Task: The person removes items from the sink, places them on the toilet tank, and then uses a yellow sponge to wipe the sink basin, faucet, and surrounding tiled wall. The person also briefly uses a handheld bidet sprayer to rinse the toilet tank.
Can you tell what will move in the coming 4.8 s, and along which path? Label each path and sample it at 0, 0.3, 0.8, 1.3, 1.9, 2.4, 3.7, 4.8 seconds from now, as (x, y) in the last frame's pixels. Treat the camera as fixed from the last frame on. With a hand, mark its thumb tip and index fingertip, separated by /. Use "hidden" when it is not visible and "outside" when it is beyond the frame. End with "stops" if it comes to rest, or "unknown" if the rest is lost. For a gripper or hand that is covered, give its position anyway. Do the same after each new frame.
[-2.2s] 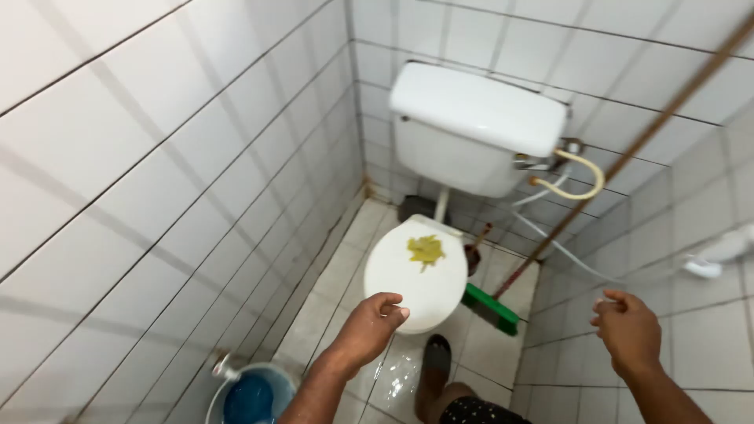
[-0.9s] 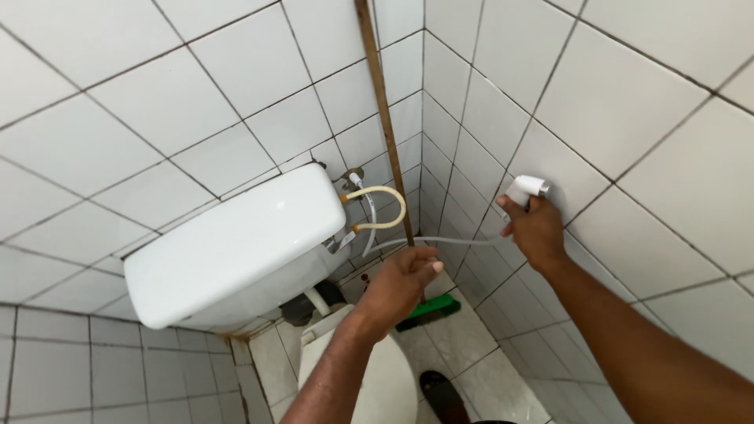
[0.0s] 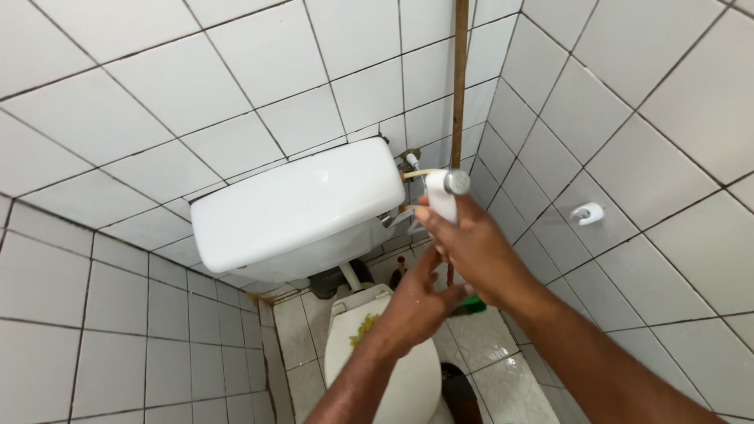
white handheld bidet sprayer: (443, 198) (425, 190) (442, 231) (447, 192) (417, 177) (384, 172) (298, 170) (299, 166)
left hand: (476, 289)/(453, 246) (452, 263)/(467, 267) (467, 285)/(476, 311) (436, 234)/(451, 254) (432, 243)/(444, 256) (420, 226)/(433, 230) (360, 203)/(366, 203) (353, 209)/(362, 203)
right hand: (422, 209)/(424, 206) (401, 200)/(395, 189) (448, 235)/(426, 238) (437, 188)/(434, 183) (389, 170)/(403, 178) (368, 186)/(375, 187) (284, 186)/(306, 184) (285, 180)/(305, 173)

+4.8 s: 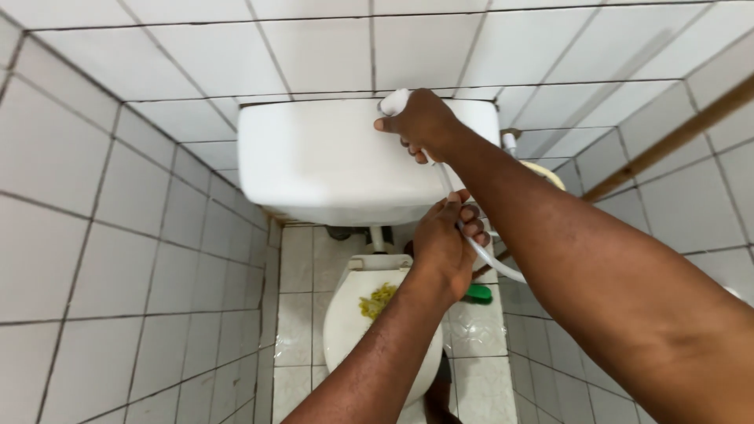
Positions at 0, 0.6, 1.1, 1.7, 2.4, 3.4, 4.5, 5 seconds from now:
white handheld bidet sprayer: (408, 118) (311, 159) (399, 118) (570, 170) outside outside (734, 290) (734, 290)
left hand: (452, 198)/(467, 194) (401, 214)/(422, 199) (426, 202)/(442, 200) (549, 265)/(556, 262) (618, 323)/(613, 312) (593, 331)/(589, 319) (565, 328)/(549, 308) (433, 380)/(420, 351)
right hand: (376, 125)/(400, 123) (298, 180)/(316, 167) (362, 119)/(382, 124) (558, 188)/(567, 166) outside (730, 284)/outside (649, 336)/(665, 333) (470, 352)/(461, 343)

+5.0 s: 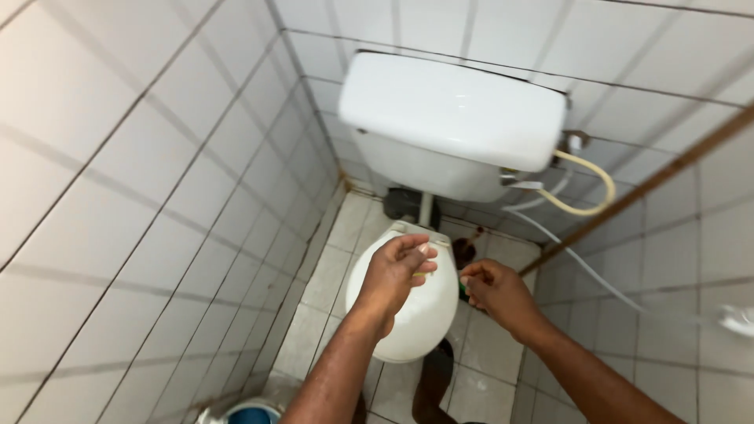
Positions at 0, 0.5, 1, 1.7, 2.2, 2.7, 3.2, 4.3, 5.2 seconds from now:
left hand: (426, 248)/(424, 240) (270, 372)/(278, 348) outside outside outside outside outside unknown
right hand: (467, 281)/(462, 274) (379, 340)/(378, 331) outside outside outside outside outside outside outside

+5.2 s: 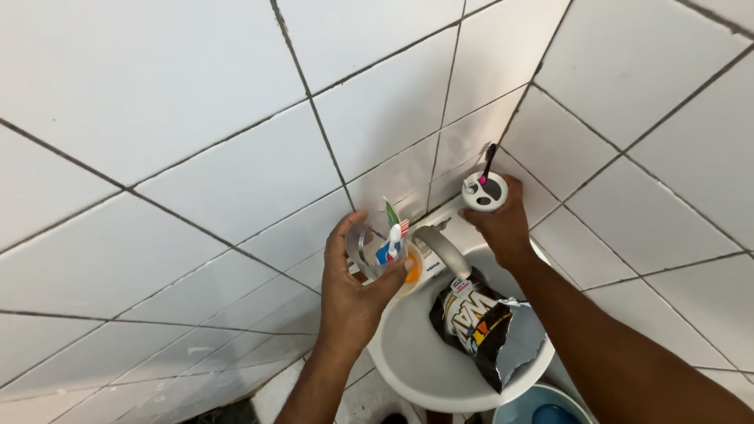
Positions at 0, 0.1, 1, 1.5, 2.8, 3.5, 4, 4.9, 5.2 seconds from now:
clear cup with toothbrush and toothpaste: (378, 247) (413, 253) outside outside outside outside outside stops
white and grey toothbrush holder: (484, 196) (551, 231) outside outside outside outside outside stops
left hand: (408, 264)/(366, 214) (436, 278)/(408, 218) outside/(669, 409) outside outside outside outside outside outside
right hand: (461, 214)/(492, 181) (516, 246)/(562, 218) outside outside outside unknown

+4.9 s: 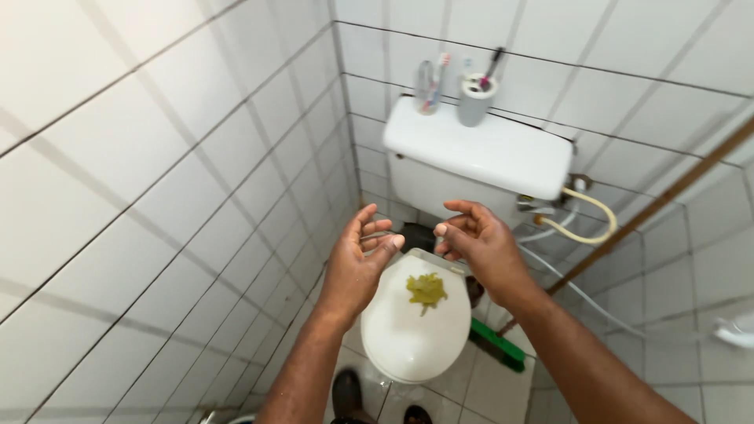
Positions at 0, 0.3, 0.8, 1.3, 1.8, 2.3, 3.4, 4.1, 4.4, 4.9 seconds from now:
cream plastic tub with orange soap: outside outside outside outside outside outside (350, 353) (554, 139) (552, 129) (549, 112)
left hand: (401, 240)/(370, 209) (267, 341)/(240, 302) outside outside outside outside outside (403, 208)/(396, 203) (415, 164)/(411, 164) (432, 101)/(432, 105)
right hand: (440, 230)/(447, 206) (320, 307)/(325, 279) outside outside outside outside (373, 392)/(371, 391) (562, 146)/(554, 154) (562, 133)/(549, 139) (552, 114)/(554, 122)

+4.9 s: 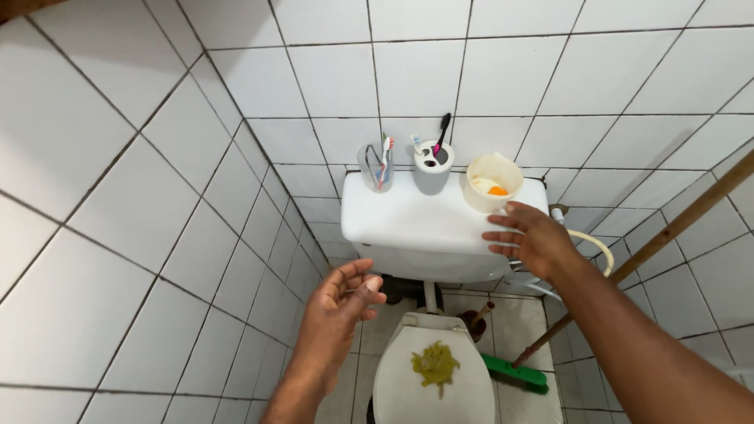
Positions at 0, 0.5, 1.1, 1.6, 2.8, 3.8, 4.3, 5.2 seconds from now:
yellow mesh sponge: (435, 365) (435, 365) (435, 365) (435, 365) outside hidden hidden hidden
left hand: (376, 280)/(374, 264) (366, 320)/(362, 300) outside outside outside unknown
right hand: (506, 208)/(506, 205) (479, 309)/(478, 305) (452, 397)/(449, 388) (449, 384)/(447, 361) outside unknown

